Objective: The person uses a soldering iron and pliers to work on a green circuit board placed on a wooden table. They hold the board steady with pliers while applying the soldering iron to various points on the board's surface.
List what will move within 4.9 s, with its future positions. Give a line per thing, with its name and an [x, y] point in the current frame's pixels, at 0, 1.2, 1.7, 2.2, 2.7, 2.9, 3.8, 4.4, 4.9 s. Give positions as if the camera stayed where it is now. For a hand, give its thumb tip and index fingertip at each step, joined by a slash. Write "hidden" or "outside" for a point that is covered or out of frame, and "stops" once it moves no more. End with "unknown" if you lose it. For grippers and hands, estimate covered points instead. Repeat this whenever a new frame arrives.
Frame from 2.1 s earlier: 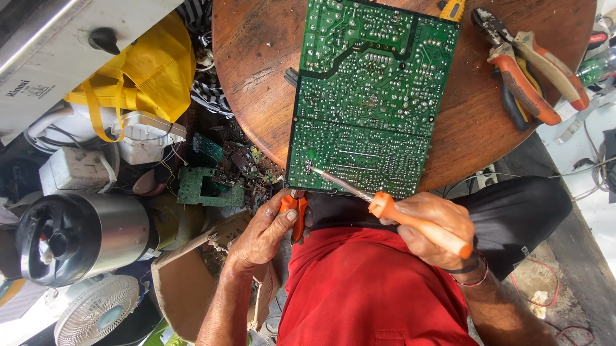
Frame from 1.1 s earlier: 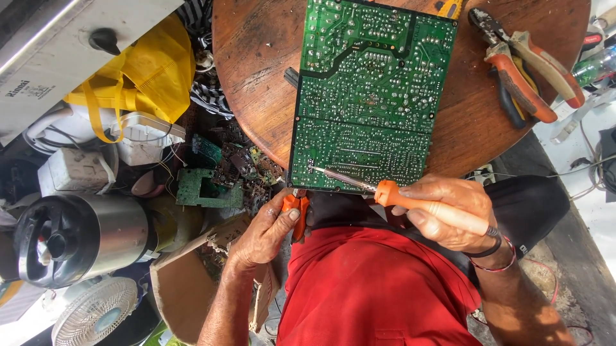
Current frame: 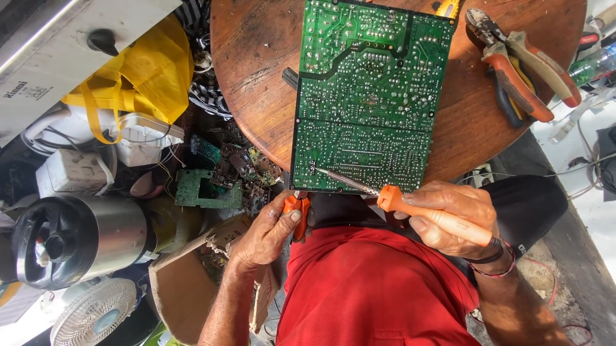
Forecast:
orange-handled soldering iron: [398, 201] [404, 190] [405, 191] [401, 196] [418, 204] [420, 213] [433, 236] [453, 221] [449, 167]
small orange-handled pliers: [297, 209] [299, 207] [300, 208] [300, 208] [306, 212] [317, 212] [362, 184] [349, 186] [336, 175]
large green circuit board: [372, 98] [373, 97] [373, 97] [373, 97] [375, 100] [380, 99] [393, 66] [387, 69] [386, 62]
left hand: [298, 211]/[314, 200] [299, 211]/[314, 197] [300, 211]/[315, 201] [301, 211]/[315, 202] [308, 217]/[319, 213] [318, 219]/[325, 219] [367, 187]/[376, 182] [354, 187]/[363, 186] [338, 177]/[349, 178]
right hand: [412, 215]/[407, 198] [421, 202]/[410, 188] [423, 203]/[413, 188] [419, 211]/[410, 195] [437, 221]/[430, 201] [438, 236]/[434, 214] [429, 262]/[443, 251] [455, 237]/[463, 223] [471, 174]/[470, 160]

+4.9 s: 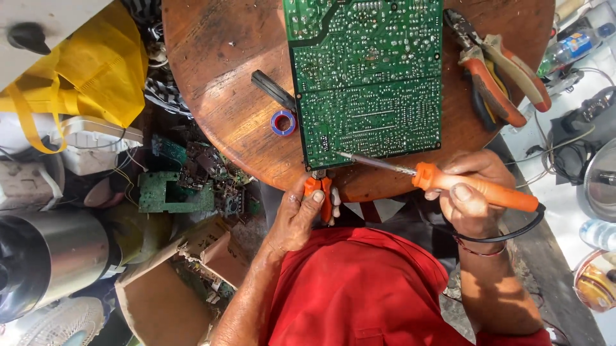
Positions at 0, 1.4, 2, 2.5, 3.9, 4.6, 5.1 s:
orange-handled soldering iron: [433, 179] [432, 170] [427, 156] [423, 164] [422, 165] [423, 174] [420, 180]
right hand: [456, 188]/[454, 171] [456, 177]/[448, 163] [452, 157]/[443, 147] [443, 169]/[437, 156] [444, 170]/[437, 159] [443, 179]/[434, 167] [438, 190]/[433, 176]

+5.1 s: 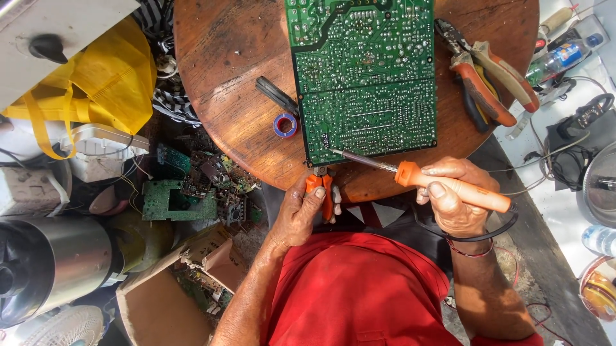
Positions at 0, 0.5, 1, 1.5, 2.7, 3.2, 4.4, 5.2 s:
orange-handled soldering iron: [415, 176] [413, 183] [412, 184] [413, 184] [408, 203] [439, 159] [428, 146] [426, 131]
left hand: [323, 187]/[333, 192] [329, 190]/[339, 184] [324, 188]/[335, 184] [325, 188]/[336, 189] [338, 193]/[339, 177] [325, 191]/[334, 193] [324, 191]/[333, 194] [326, 191]/[335, 188]
right hand: [432, 184]/[428, 172] [427, 194]/[424, 184] [427, 194]/[424, 186] [426, 194]/[423, 186] [417, 219]/[417, 208] [468, 166]/[455, 153] [449, 150]/[437, 139] [447, 130]/[433, 123]

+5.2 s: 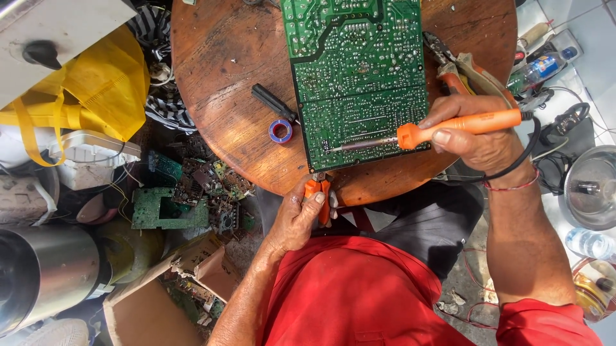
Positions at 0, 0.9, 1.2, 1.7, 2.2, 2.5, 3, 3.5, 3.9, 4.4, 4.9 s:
orange-handled soldering iron: [416, 135] [415, 169] [399, 198] [391, 213] [399, 234] [389, 226] [375, 227] [387, 204] [390, 195] [383, 202] [382, 204]
right hand: [435, 134]/[422, 127] [430, 176]/[426, 163] [408, 224]/[412, 201] [396, 230]/[401, 219] [406, 252]/[410, 243] [390, 247]/[393, 233] [373, 245]/[377, 232] [399, 222]/[401, 209] [406, 209]/[405, 199] [392, 221]/[394, 205] [386, 223]/[391, 207]

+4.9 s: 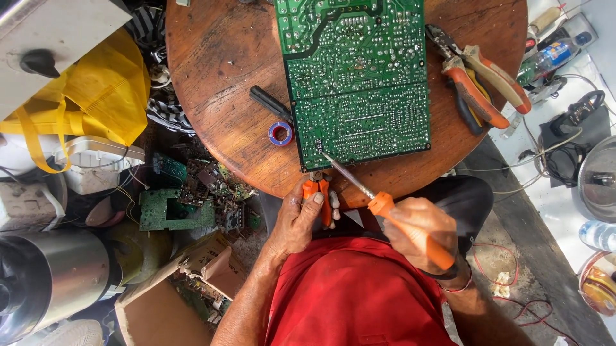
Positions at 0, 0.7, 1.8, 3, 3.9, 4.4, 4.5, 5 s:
orange-handled soldering iron: [386, 208] [402, 179] [400, 224] [379, 234] [396, 227] [387, 230] stops
left hand: [325, 192]/[334, 193] [326, 194]/[333, 175] [327, 198]/[335, 196] [328, 200]/[335, 196] [328, 199]/[335, 200] stops
right hand: [391, 227]/[396, 211] [421, 187]/[415, 177] [406, 244]/[411, 231] [377, 252]/[385, 245] [396, 251]/[404, 239] [388, 250]/[393, 239] [386, 249]/[392, 238] [391, 253]/[396, 241]

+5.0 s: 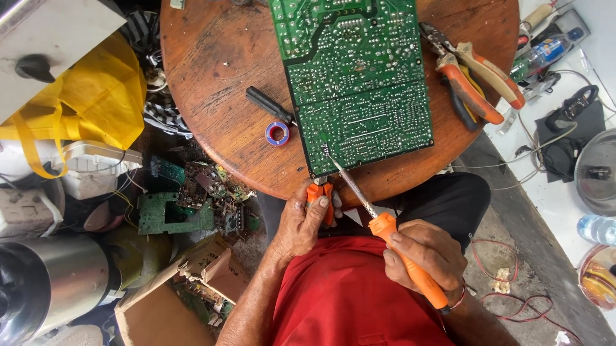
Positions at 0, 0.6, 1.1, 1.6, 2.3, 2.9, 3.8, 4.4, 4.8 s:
orange-handled soldering iron: [386, 230] [383, 224] [386, 226] [389, 224] [380, 226] [419, 195] [422, 170] [422, 161] [420, 158]
right hand: [388, 251]/[393, 238] [386, 239]/[395, 226] [390, 242]/[396, 230] [393, 242]/[401, 230] [384, 241]/[389, 229] [434, 216]/[432, 194] [443, 176]/[435, 165] [449, 168]/[439, 154] [445, 162]/[432, 151]

